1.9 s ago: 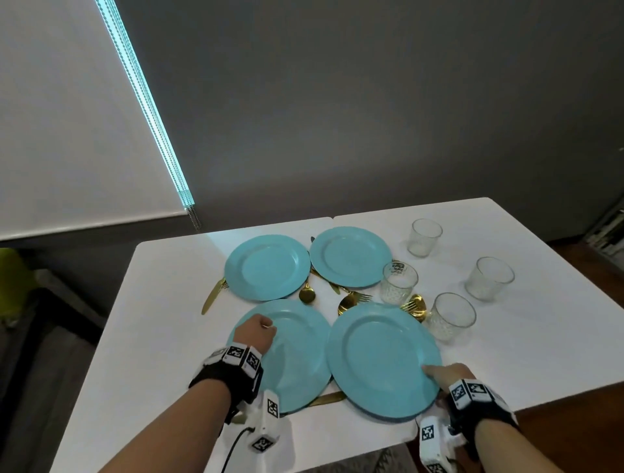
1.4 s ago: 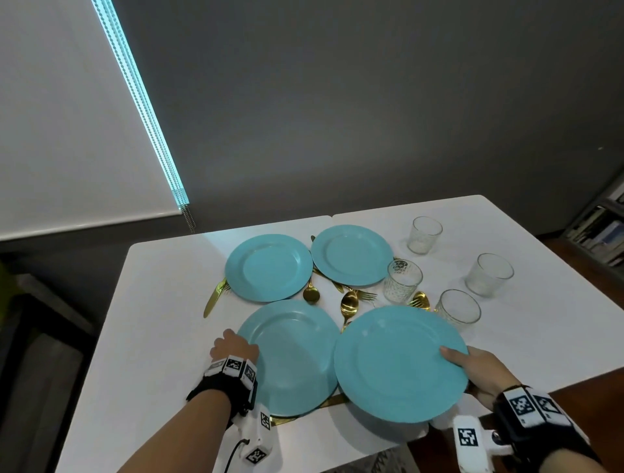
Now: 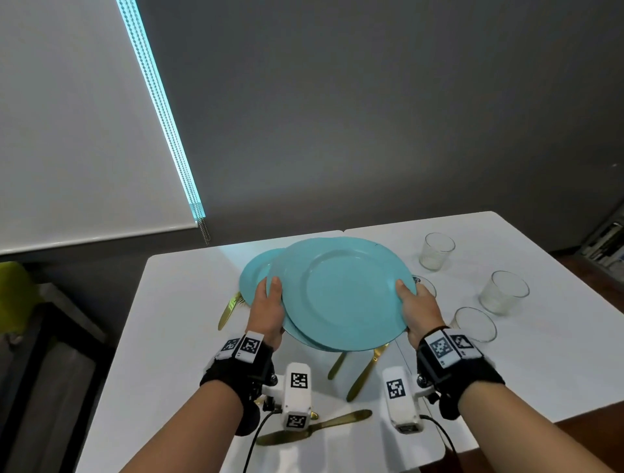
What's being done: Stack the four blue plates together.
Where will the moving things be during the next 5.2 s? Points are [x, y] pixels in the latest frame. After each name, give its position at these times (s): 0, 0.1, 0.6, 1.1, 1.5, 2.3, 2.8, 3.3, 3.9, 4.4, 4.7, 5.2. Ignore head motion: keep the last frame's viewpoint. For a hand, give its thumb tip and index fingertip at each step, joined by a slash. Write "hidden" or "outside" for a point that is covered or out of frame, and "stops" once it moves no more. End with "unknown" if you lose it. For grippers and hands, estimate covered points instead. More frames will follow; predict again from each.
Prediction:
blue plate: [349, 294] [344, 287] [304, 250] [296, 249] [305, 253] [291, 253] [300, 257] hidden hidden hidden hidden hidden
blue plate: [366, 269] [366, 269] [366, 269] [366, 269] [368, 264] [371, 193] [315, 249] [281, 249] [267, 255] [269, 247] [276, 246] [288, 245]
blue plate: [261, 276] [261, 276] [261, 276] [261, 276] [261, 276] [261, 276] [261, 276] [261, 276] [261, 276] [325, 241] [370, 176] [365, 174]
left hand: [275, 274]/[279, 270] [276, 267]/[278, 263] [272, 243]/[270, 237] [266, 248]/[274, 244] [272, 253]/[279, 246] [247, 245]/[260, 246] [253, 241]/[270, 244] [251, 250]/[246, 245] [237, 258]/[233, 251] [235, 254]/[230, 251] [242, 252]/[244, 249] [257, 247]/[259, 244]
right hand: [397, 279]/[396, 280] [390, 273]/[393, 276] [364, 253]/[364, 267] [378, 283]/[379, 283] [377, 287]/[376, 288] [401, 205]/[397, 203] [355, 240]/[356, 240] [338, 253]/[337, 267] [314, 287]/[319, 286] [353, 242]/[349, 248] [408, 190]/[400, 193] [403, 184]/[398, 183]

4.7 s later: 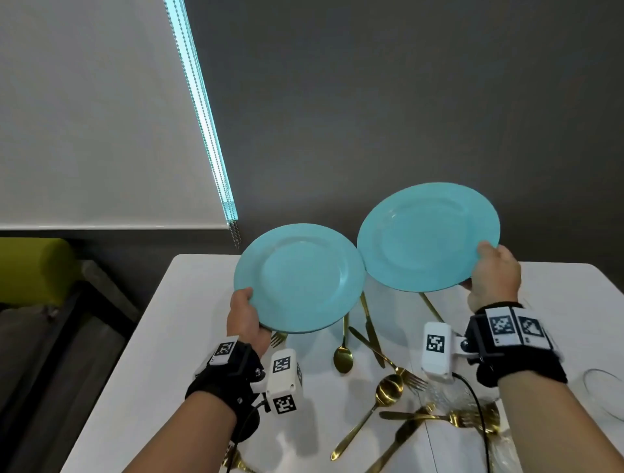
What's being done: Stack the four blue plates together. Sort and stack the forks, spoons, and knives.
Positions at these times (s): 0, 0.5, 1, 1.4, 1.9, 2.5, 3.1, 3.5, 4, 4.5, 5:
blue plate: [299, 277] [315, 277] [344, 289] hidden hidden hidden hidden hidden hidden hidden hidden
blue plate: [428, 236] [419, 223] [357, 283] [328, 293] [220, 284] [203, 296] [211, 292] stops
gold fork: [280, 337] [280, 337] [280, 337] [280, 337] [280, 337] [280, 337] [280, 337] [281, 311] [288, 289] [313, 292] [285, 299]
left hand: [255, 286]/[259, 281] [273, 282]/[278, 277] [293, 275]/[298, 266] [282, 280]/[284, 281] [191, 301]/[181, 305] [174, 311]/[165, 322] [181, 305]/[166, 310] [220, 284]/[222, 276] [226, 280]/[224, 274] [318, 308]/[327, 313] [290, 308]/[301, 313]
right hand: [480, 244]/[468, 247] [474, 234]/[467, 228] [413, 268]/[407, 266] [377, 278]/[371, 273] [341, 274]/[338, 287] [330, 292]/[330, 305] [302, 314]/[307, 308] [293, 319]/[292, 320] [301, 294]/[301, 295] [313, 299]/[315, 302] [346, 333]/[343, 335]

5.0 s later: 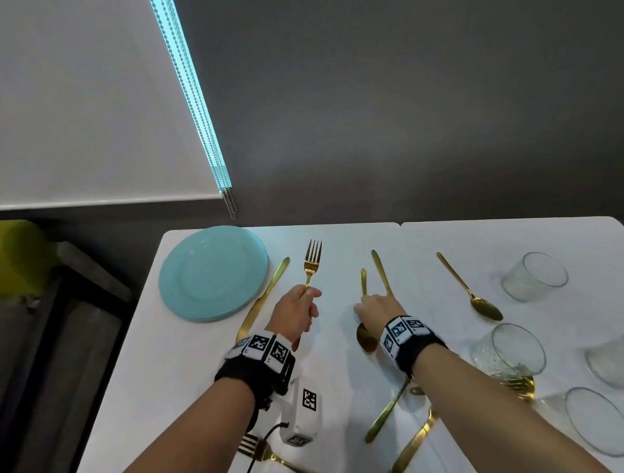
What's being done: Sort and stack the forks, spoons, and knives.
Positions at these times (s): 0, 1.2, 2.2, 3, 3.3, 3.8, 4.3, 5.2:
gold fork: [308, 283] [360, 326] [368, 350] [369, 334] hidden hidden hidden hidden
gold fork: [511, 384] [511, 384] [471, 396] [388, 345] hidden hidden hidden hidden
gold fork: [420, 340] [420, 340] [420, 340] [420, 340] [420, 340] [411, 328] [399, 314] hidden
gold spoon: [366, 310] [366, 330] [373, 354] hidden hidden hidden hidden hidden
left hand: [309, 288]/[320, 292] [361, 333]/[372, 345] [374, 356]/[382, 367] [371, 332]/[383, 352] [353, 320]/[361, 335] [352, 307]/[353, 317] [362, 284]/[370, 294] [360, 283]/[367, 290]
right hand: [368, 309]/[364, 310] [367, 335]/[368, 337] [470, 387]/[476, 390] [374, 338]/[386, 351] [406, 330]/[410, 330] [422, 328]/[420, 335] [405, 297]/[397, 297] [460, 279]/[463, 280]

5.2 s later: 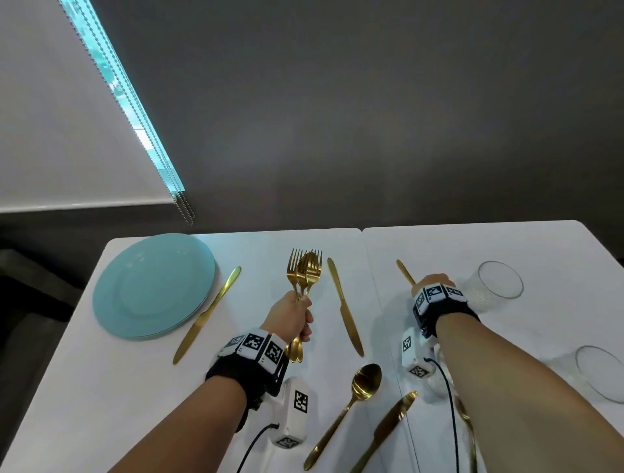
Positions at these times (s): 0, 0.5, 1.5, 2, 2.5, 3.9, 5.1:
gold spoon: [414, 283] [404, 283] [331, 319] [338, 365] hidden hidden hidden
gold spoon: [468, 427] [468, 427] [468, 427] [468, 427] [476, 444] [314, 408] hidden
gold spoon: [344, 413] [344, 413] [344, 413] [344, 413] [344, 413] [344, 413] [293, 391]
left hand: [304, 297]/[311, 305] [309, 293]/[312, 302] [321, 329]/[328, 337] [336, 369]/[337, 378] [340, 380]/[340, 386] [324, 385]/[327, 399] [292, 377]/[302, 402]
right hand: [415, 289]/[420, 289] [384, 302]/[389, 290] [340, 340]/[335, 346] [440, 415]/[436, 408] [478, 453]/[469, 445] [317, 413]/[324, 421] [282, 399]/[291, 409]

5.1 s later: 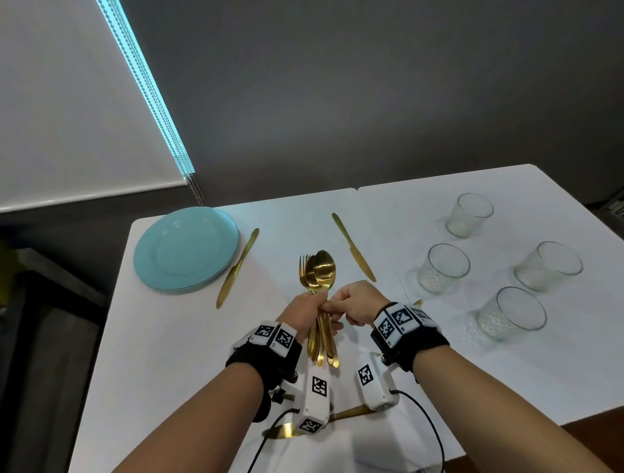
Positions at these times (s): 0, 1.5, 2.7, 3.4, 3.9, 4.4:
gold knife: [415, 306] [415, 306] [415, 306] [415, 306] [415, 306] [399, 358]
left hand: [325, 289]/[336, 306] [244, 327]/[249, 332] [187, 360]/[179, 365] [173, 359]/[163, 365] [204, 335]/[181, 331] [293, 320]/[289, 309]
right hand: [321, 305]/[329, 310] [291, 330]/[299, 339] [283, 338]/[286, 343] [302, 334]/[306, 340] [340, 324]/[349, 329] [380, 352]/[394, 362]

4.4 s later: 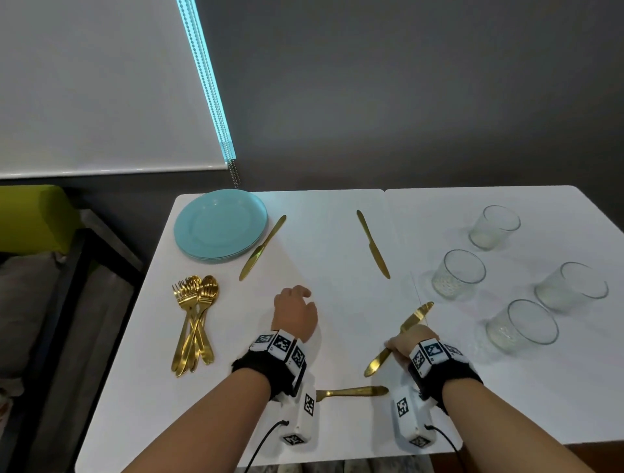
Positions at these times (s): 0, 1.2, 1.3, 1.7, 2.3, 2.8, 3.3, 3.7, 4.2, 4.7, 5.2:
gold knife: [373, 244] [373, 244] [373, 244] [373, 244] [373, 244] [373, 244] [373, 244] [365, 235] [331, 258] [277, 242] [250, 248]
gold knife: [399, 338] [339, 315] [324, 314] [287, 317] [260, 321] [296, 285] [312, 226] [306, 211] [300, 195] [265, 214] [236, 211]
gold knife: [330, 393] [330, 393] [330, 393] [341, 385] [353, 361] [321, 297] hidden hidden hidden hidden hidden
left hand: [306, 298]/[305, 289] [334, 318]/[343, 320] [320, 316]/[330, 319] [291, 318]/[302, 322] [287, 315]/[295, 323] [311, 290]/[322, 300] [312, 261]/[317, 269] [301, 257]/[311, 263] [298, 236]/[308, 247] [270, 251]/[277, 260] [247, 249]/[259, 257]
right hand: [385, 343]/[398, 354] [336, 326]/[338, 334] [334, 341]/[337, 342] [330, 397]/[347, 386] [349, 372]/[353, 371] [318, 302]/[321, 307] [370, 240]/[374, 246] [370, 238]/[372, 240] [336, 256]/[335, 260] [282, 245]/[276, 249] [280, 248]/[269, 240]

